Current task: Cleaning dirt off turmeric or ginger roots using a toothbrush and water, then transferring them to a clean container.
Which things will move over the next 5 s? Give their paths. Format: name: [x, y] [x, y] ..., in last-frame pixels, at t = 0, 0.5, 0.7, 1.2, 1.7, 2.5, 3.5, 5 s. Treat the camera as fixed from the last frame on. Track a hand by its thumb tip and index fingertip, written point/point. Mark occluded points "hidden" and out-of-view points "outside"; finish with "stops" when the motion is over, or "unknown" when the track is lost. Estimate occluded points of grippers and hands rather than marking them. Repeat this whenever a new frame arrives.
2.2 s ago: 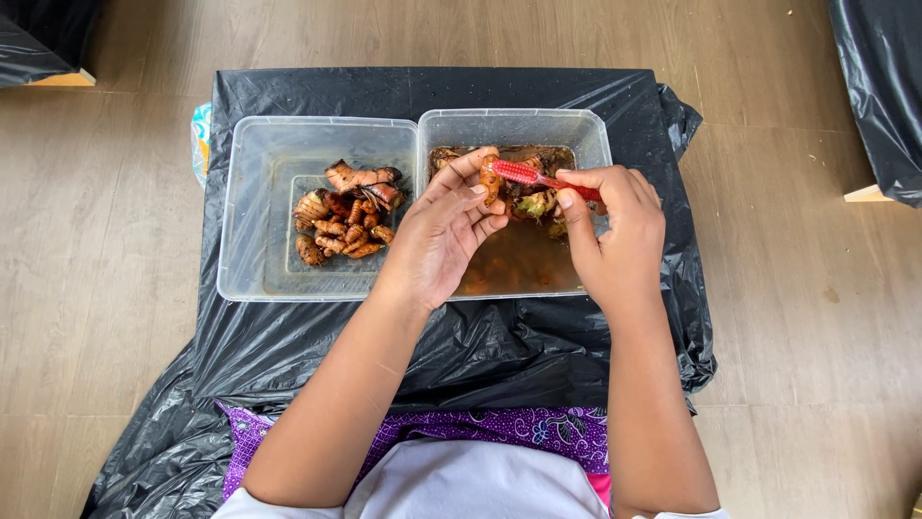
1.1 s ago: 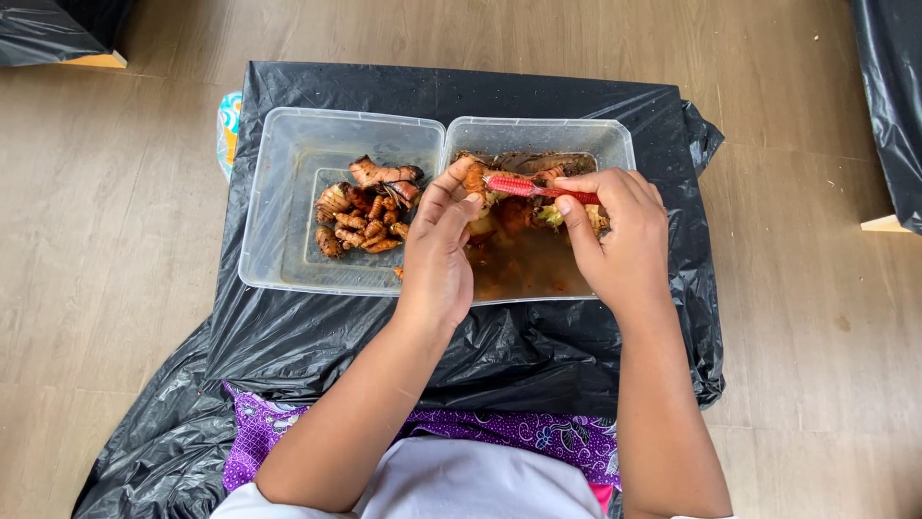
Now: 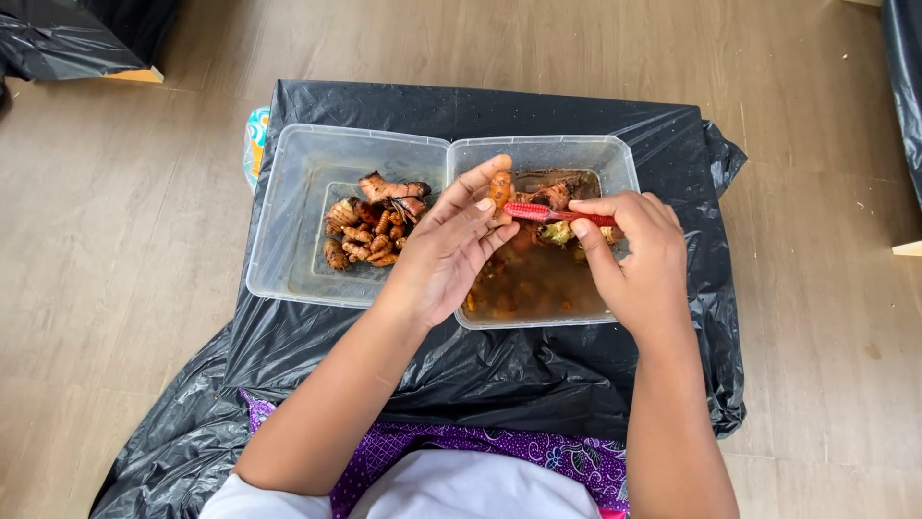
red toothbrush: [571, 216] [566, 227] [585, 208] [576, 217] [564, 226] [568, 226] [587, 207] [585, 210]
small orange turmeric root: [500, 195] [510, 196] [520, 209] [515, 209] [516, 206] [516, 207] [522, 215] [516, 214]
left hand: [492, 204]/[503, 154] [493, 203]/[512, 165] [503, 208]/[525, 173] [496, 208]/[523, 176] [495, 211]/[521, 177] [494, 215]/[521, 180] [505, 219]/[529, 182] [498, 215]/[527, 180]

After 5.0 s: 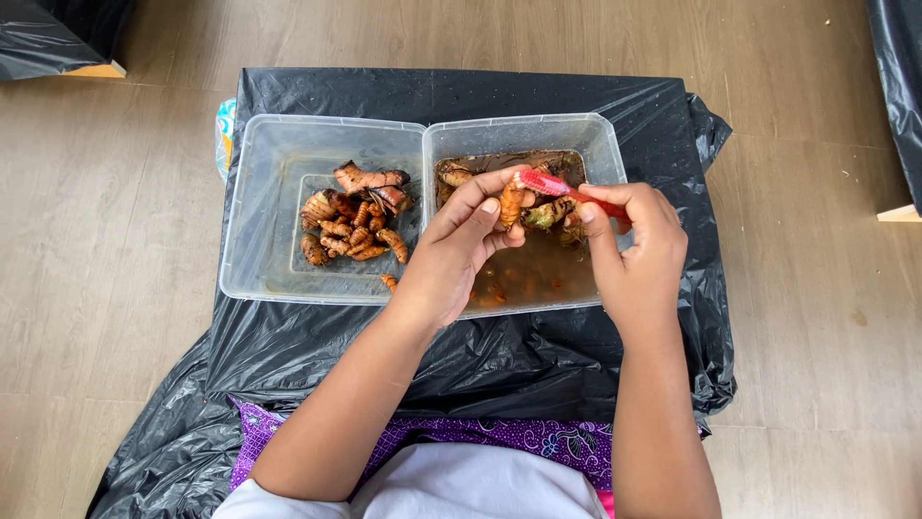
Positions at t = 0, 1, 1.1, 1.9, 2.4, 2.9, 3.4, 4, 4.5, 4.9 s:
red toothbrush: [581, 196] [568, 214] [578, 199] [581, 199] [577, 214] [570, 217] [567, 217] [581, 201] [581, 201] [578, 208]
left hand: [491, 204]/[519, 167] [489, 200]/[522, 172] [489, 201]/[522, 178] [490, 201]/[522, 187] [493, 204]/[526, 188] [495, 207]/[532, 190] [492, 212]/[524, 178] [502, 217]/[524, 182] [500, 215]/[521, 182] [509, 209]/[531, 169]
right hand: [583, 201]/[582, 195] [567, 213]/[568, 207] [578, 202]/[576, 199] [583, 202]/[582, 197] [577, 212]/[579, 205] [571, 214]/[570, 206] [565, 215]/[567, 208] [580, 200]/[580, 195] [583, 205]/[583, 199] [577, 209]/[580, 203]

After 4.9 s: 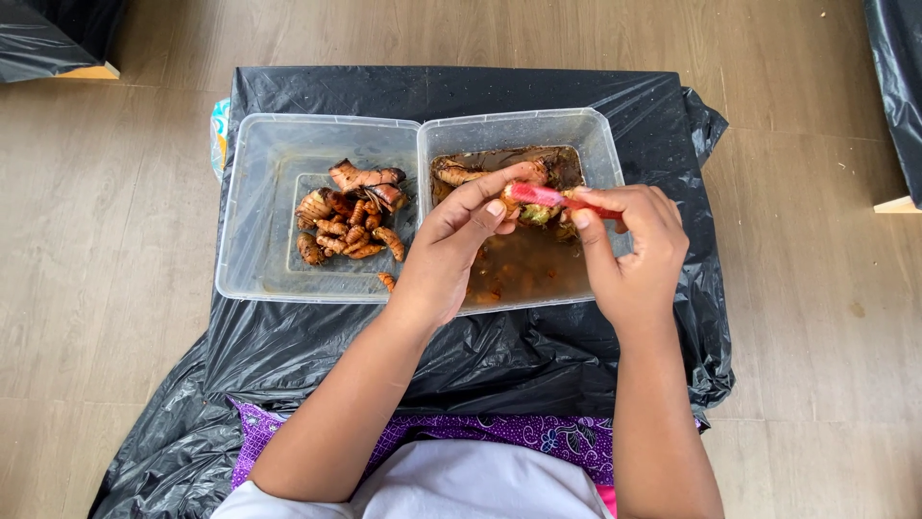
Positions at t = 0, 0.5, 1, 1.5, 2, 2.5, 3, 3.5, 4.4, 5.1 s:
red toothbrush: [573, 203] [578, 193] [583, 187] [580, 234] [580, 224] [573, 211] [579, 200] [564, 215] [564, 214] [583, 196]
small orange turmeric root: [511, 203] [516, 200] [525, 203] [521, 194] [516, 186] [512, 177] [516, 197] [517, 189] [521, 186] [518, 197]
left hand: [504, 205]/[526, 164] [503, 211]/[520, 174] [515, 212]/[537, 179] [486, 257]/[504, 255] [510, 222]/[523, 202] [497, 183]/[516, 150] [502, 191]/[528, 158] [495, 190]/[522, 154] [499, 188]/[524, 159] [500, 195]/[523, 171]
right hand: [572, 204]/[575, 198] [579, 194]/[578, 191] [585, 191]/[589, 182] [580, 235]/[585, 234] [586, 235]/[590, 229] [579, 212]/[569, 206] [589, 205]/[578, 195] [571, 214]/[565, 204] [571, 212]/[567, 204] [590, 199]/[585, 191]

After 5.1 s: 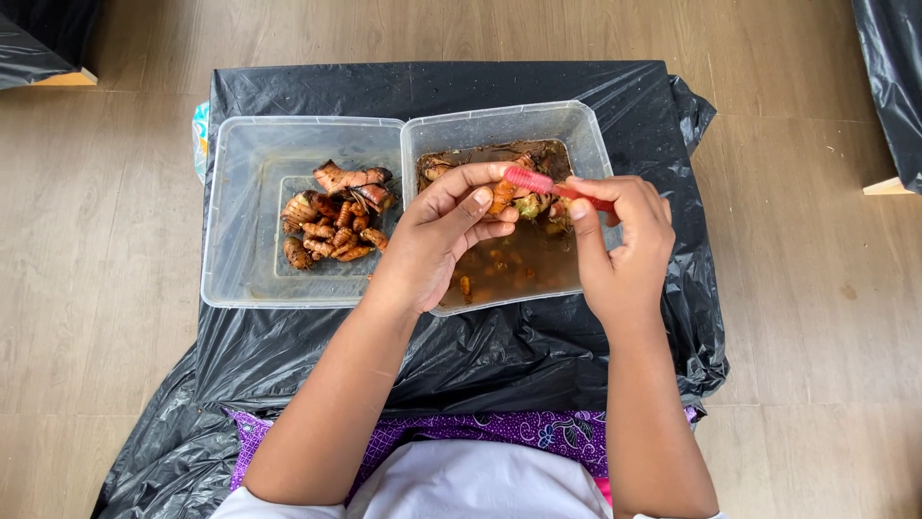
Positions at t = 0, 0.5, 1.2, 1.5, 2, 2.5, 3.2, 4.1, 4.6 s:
red toothbrush: [566, 192] [556, 202] [566, 190] [565, 187] [558, 201] [564, 187] [551, 203] [559, 203] [556, 212]
left hand: [483, 194]/[506, 168] [492, 193]/[511, 157] [502, 209]/[496, 145] [503, 212]/[496, 145] [504, 207]/[490, 137] [505, 207]/[492, 139] [503, 216]/[498, 147] [510, 211]/[497, 147] [509, 221]/[494, 150]
right hand: [574, 195]/[569, 187] [558, 201]/[555, 194] [573, 191]/[567, 185] [573, 191]/[568, 183] [564, 201]/[558, 194] [571, 191]/[566, 184] [554, 207]/[551, 198] [564, 205]/[557, 197] [557, 210]/[553, 203]

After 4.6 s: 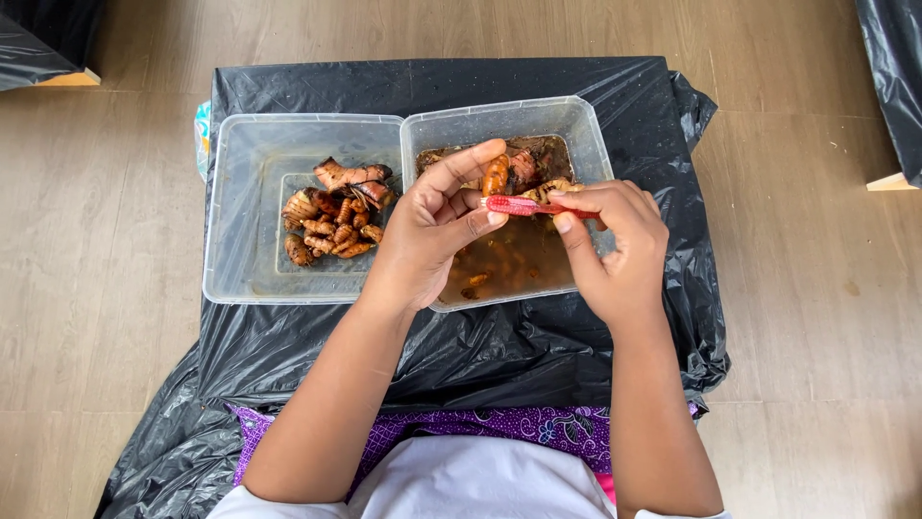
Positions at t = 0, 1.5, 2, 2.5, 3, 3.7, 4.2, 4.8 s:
red toothbrush: [555, 209] [560, 200] [570, 186] [568, 190] [565, 190] [566, 185] [564, 190] [560, 196]
small orange turmeric root: [496, 177] [493, 178] [508, 199] [503, 202] [499, 201] [502, 196] [498, 196] [491, 198]
left hand: [507, 218]/[492, 148] [486, 192]/[485, 157] [495, 198]/[506, 171] [483, 191]/[511, 173] [481, 184]/[511, 169] [483, 194]/[501, 174] [480, 188]/[503, 168] [471, 184]/[501, 167]
right hand: [555, 207]/[552, 200] [560, 201]/[557, 192] [576, 191]/[571, 180] [572, 194]/[569, 183] [570, 193]/[568, 182] [569, 190]/[568, 176] [568, 195]/[565, 185] [562, 198]/[560, 188]

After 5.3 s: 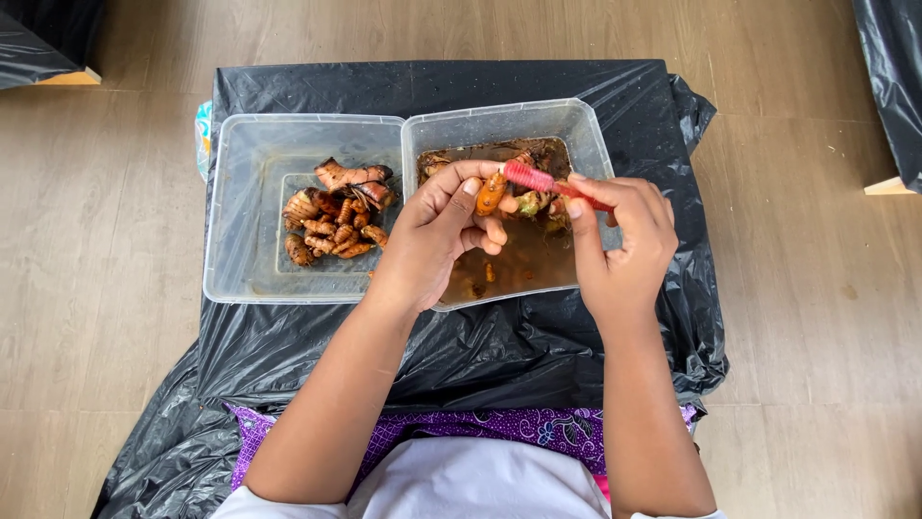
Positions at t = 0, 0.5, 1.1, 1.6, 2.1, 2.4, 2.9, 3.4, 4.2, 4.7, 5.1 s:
red toothbrush: [566, 189] [568, 190] [566, 189] [565, 190] [564, 189] [556, 198] [552, 202] [562, 199] [547, 214] [553, 201] [542, 215]
left hand: [470, 180]/[500, 165] [485, 184]/[507, 163] [486, 190]/[506, 164] [482, 191]/[503, 164] [479, 192]/[504, 168] [478, 188]/[504, 160] [474, 186]/[499, 158] [482, 188]/[508, 156] stops
right hand: [573, 195]/[568, 182] [574, 193]/[575, 180] [568, 190]/[569, 179] [568, 196]/[567, 182] [567, 193]/[565, 180] [557, 199]/[557, 187] [552, 205]/[551, 192] [564, 198]/[567, 187] [552, 210]/[550, 200] [560, 203]/[556, 191] [548, 213]/[545, 200]

